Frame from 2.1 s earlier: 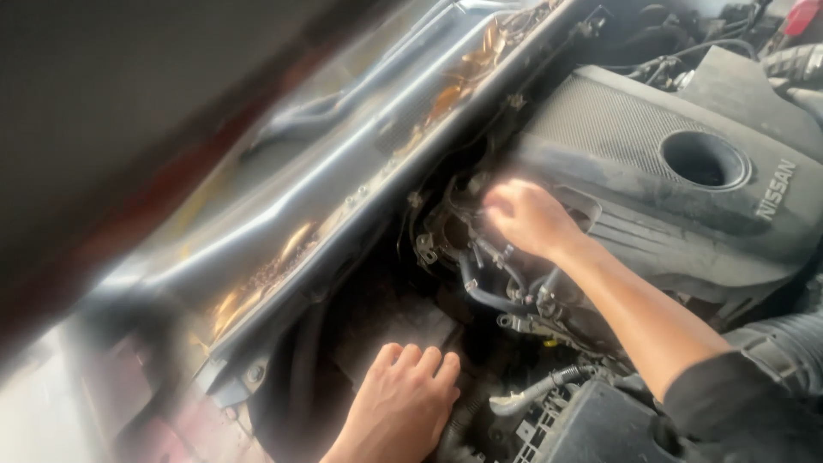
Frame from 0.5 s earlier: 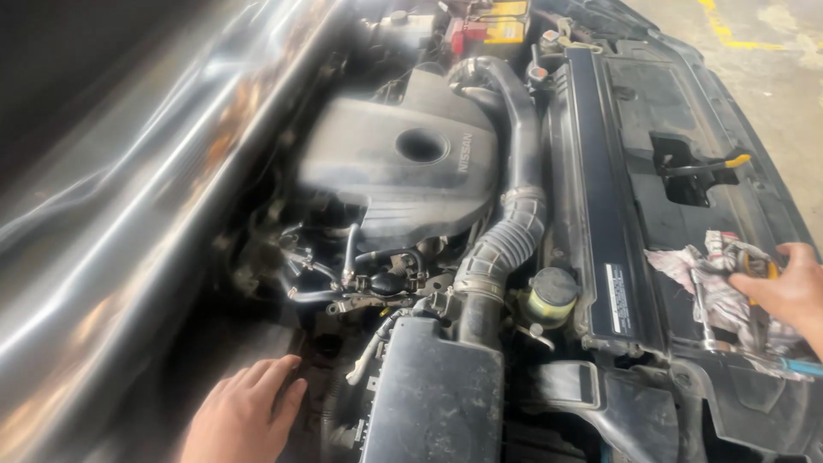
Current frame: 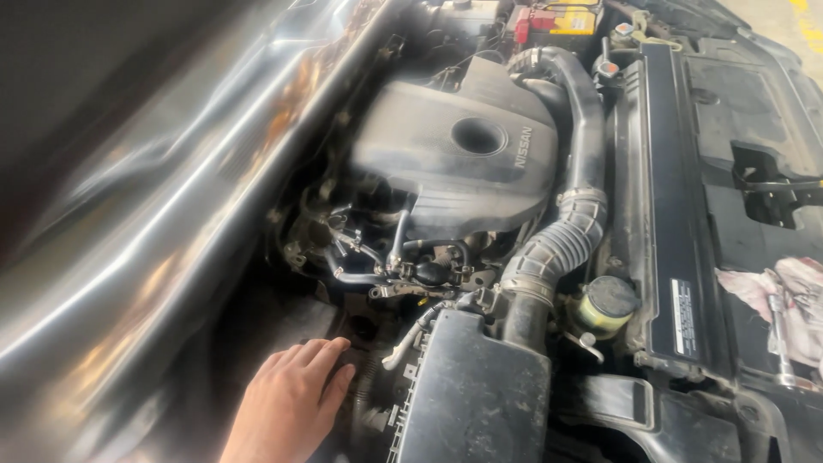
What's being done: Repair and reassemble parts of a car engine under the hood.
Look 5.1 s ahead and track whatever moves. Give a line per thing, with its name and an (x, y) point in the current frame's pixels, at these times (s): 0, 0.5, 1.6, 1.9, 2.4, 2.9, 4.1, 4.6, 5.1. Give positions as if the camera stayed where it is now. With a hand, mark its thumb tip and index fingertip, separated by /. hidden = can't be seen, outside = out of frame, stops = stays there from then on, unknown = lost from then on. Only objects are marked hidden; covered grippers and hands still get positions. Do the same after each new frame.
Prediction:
yellow-handled needle-nose pliers: (754, 261) (672, 201) (338, 131) (331, 130) (323, 135) (354, 122) (335, 144) (342, 148) (349, 145)
left hand: (349, 369)/(344, 338) (350, 367)/(343, 340) (345, 332)/(338, 313) (344, 328)/(339, 312) (343, 317)/(337, 305) (337, 311)/(333, 303) (315, 371)/(298, 350) (289, 211)/(284, 213) (301, 211)/(289, 207)

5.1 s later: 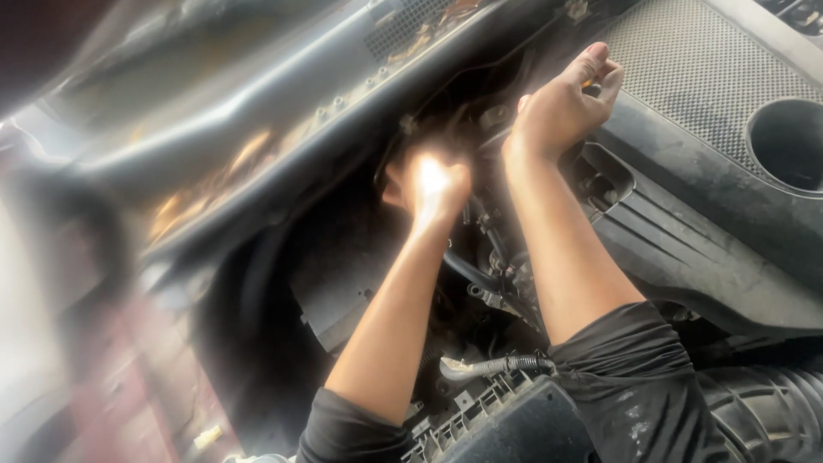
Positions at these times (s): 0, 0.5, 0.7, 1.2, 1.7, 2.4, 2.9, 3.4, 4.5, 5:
yellow-handled needle-nose pliers: (589, 86) (582, 74) (594, 68) (599, 84) (532, 107) (532, 103) (528, 108) (530, 113) (504, 112) (489, 111)
left hand: (464, 154)/(452, 138) (463, 153)/(447, 140) (464, 163)/(455, 152) (469, 155)/(451, 143) (465, 157)/(456, 151) (464, 154)/(461, 153) (466, 153)/(463, 152) (461, 154)/(463, 151) (454, 167)/(456, 155) (446, 165)/(449, 154)
right hand: (610, 41)/(583, 65) (598, 33)/(576, 56) (596, 23)/(575, 52) (618, 37)/(591, 53) (601, 41)/(588, 51) (573, 53)/(572, 22) (572, 59)/(572, 22) (585, 72)/(581, 47) (507, 97)/(532, 23) (487, 95)/(501, 33)

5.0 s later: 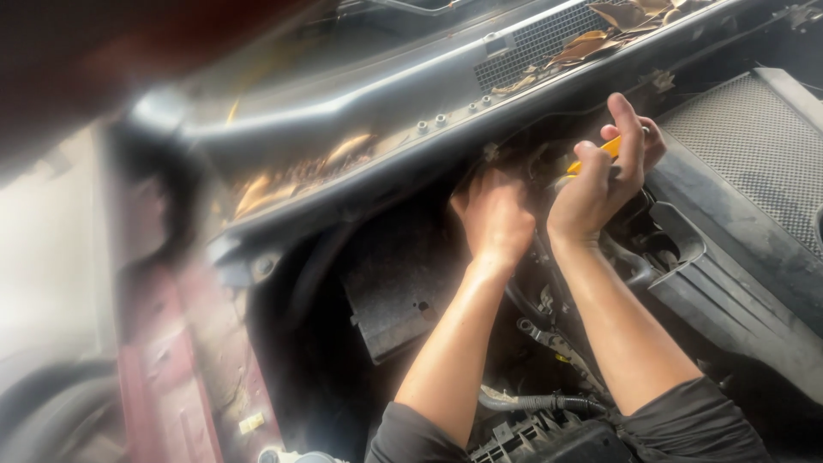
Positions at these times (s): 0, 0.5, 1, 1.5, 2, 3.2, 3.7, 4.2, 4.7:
yellow-handled needle-nose pliers: (586, 162) (575, 154) (558, 152) (588, 116) (580, 144) (578, 142) (576, 136) (628, 87) (592, 86)
left hand: (517, 202)/(521, 192) (514, 195)/(517, 188) (523, 186)/(512, 177) (522, 187)/(515, 177) (515, 194)/(520, 176) (517, 195)/(524, 171) (517, 188)/(521, 175) (524, 190)/(524, 177) (518, 186)/(518, 176)
right hand: (588, 148)/(617, 96) (615, 111)/(627, 108) (545, 141)/(550, 147) (560, 114)/(566, 120) (620, 100)/(642, 101) (635, 88)/(643, 81) (623, 85)/(630, 80) (625, 74)/(630, 74) (555, 85)/(561, 94)

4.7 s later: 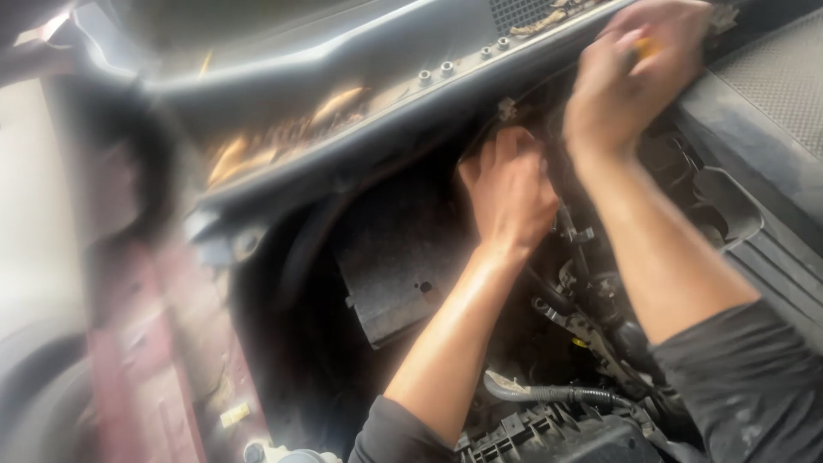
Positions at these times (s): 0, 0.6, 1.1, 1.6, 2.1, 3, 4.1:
yellow-handled needle-nose pliers: (640, 51) (634, 102) (646, 79) (635, 158) (603, 111) (622, 143) (622, 88)
left hand: (540, 168)/(541, 157) (552, 165)/(547, 151) (560, 162)/(551, 149) (556, 156)/(547, 143) (548, 161)/(540, 140) (536, 163)/(538, 148) (544, 167)/(546, 136)
right hand: (594, 49)/(601, 61) (663, 72)/(647, 71) (630, 78)/(610, 68) (658, 141)/(660, 151) (605, 51)/(623, 55) (613, 111)/(639, 132) (606, 63)/(620, 48)

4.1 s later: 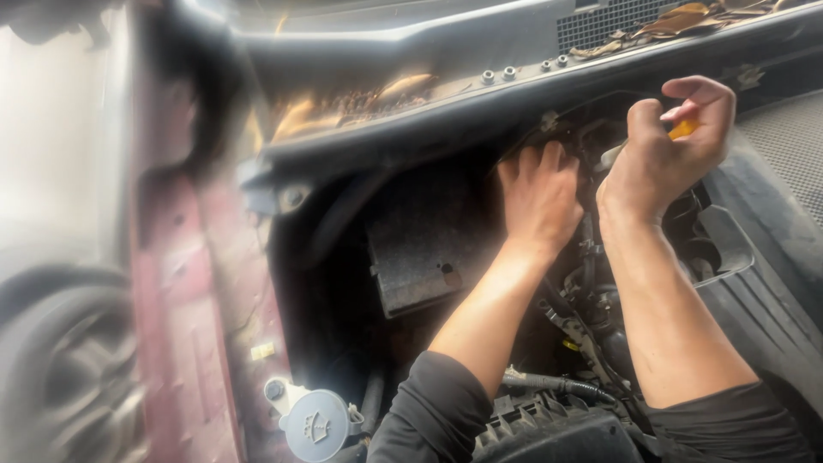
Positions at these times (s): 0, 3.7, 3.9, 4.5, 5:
left hand: (564, 198)/(571, 170) outside (511, 416)/(513, 391) (486, 207)/(493, 185) (482, 190)/(482, 182)

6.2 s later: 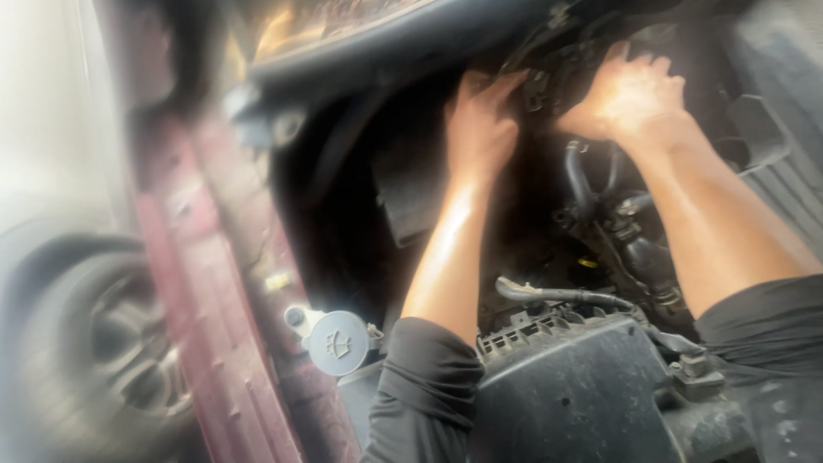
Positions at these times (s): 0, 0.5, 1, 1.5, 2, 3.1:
metal throttle body flange with bracket: (563, 90) (550, 83) (559, 65) (629, 72) (637, 103) (621, 36)
left hand: (496, 122)/(519, 69) (499, 118)/(514, 71) (517, 95)/(513, 64) (525, 98)/(529, 78) (527, 107)/(528, 86) (615, 235)/(602, 202)
right hand: (549, 126)/(630, 40) (538, 121)/(614, 52) (554, 112)/(623, 50) (605, 131)/(678, 25) (611, 169)/(682, 54) (595, 87)/outside

